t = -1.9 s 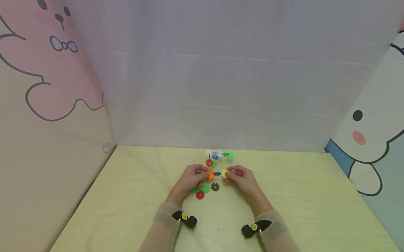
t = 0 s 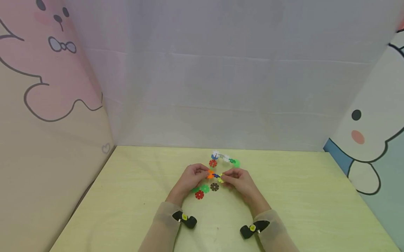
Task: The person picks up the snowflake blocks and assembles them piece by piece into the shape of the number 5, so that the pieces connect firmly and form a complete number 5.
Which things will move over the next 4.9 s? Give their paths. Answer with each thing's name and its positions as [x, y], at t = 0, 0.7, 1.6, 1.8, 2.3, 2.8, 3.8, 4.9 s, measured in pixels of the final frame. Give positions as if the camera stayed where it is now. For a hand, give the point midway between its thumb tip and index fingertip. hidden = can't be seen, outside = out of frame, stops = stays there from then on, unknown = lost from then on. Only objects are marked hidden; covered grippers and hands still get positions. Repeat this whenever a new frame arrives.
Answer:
multicolored snowflake block chain: [213, 163] [222, 161] [231, 160] stops
yellow snowflake block: [222, 178] [221, 178] [225, 172] [224, 172] [224, 173] [223, 172] stops
brown snowflake block: [215, 187] [215, 187] [215, 187] [214, 187] [214, 186] [212, 177] [219, 176] [223, 175]
left hand: [209, 173] [209, 170] [214, 187] [213, 188] [212, 188] [211, 178] [218, 176] [221, 176]
right hand: [221, 177] [222, 176] [227, 170] stops

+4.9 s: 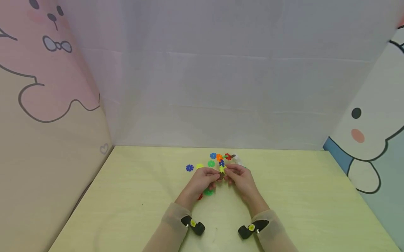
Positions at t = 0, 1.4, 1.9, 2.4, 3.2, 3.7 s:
left hand: [219, 175] [218, 178] [218, 178] [218, 178] [218, 174] [209, 175]

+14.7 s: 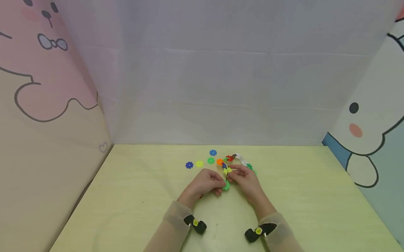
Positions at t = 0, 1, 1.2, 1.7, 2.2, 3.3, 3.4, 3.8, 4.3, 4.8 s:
multicolored snowflake block chain: [230, 158] [229, 158] [226, 159] [222, 157] [222, 157] stops
red snowflake block: [200, 196] [200, 196] [200, 196] [200, 196] [200, 196] [199, 182] [199, 180] [210, 175] [219, 181] [220, 181]
left hand: [225, 186] [223, 183] [223, 184] [223, 182] [214, 182] [199, 184] [199, 181] [208, 175] [217, 181] [218, 184]

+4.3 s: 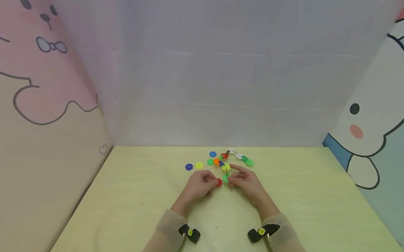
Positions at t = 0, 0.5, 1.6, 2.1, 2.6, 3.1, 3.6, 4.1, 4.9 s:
multicolored snowflake block chain: [224, 156] [224, 156] [223, 158] [221, 158] [216, 159] [219, 155] stops
red snowflake block: [219, 183] [220, 183] [223, 185] [223, 185] [224, 185] [227, 181] stops
left hand: [217, 183] [218, 186] [221, 190] [221, 190] [224, 190] [199, 174] [194, 180] stops

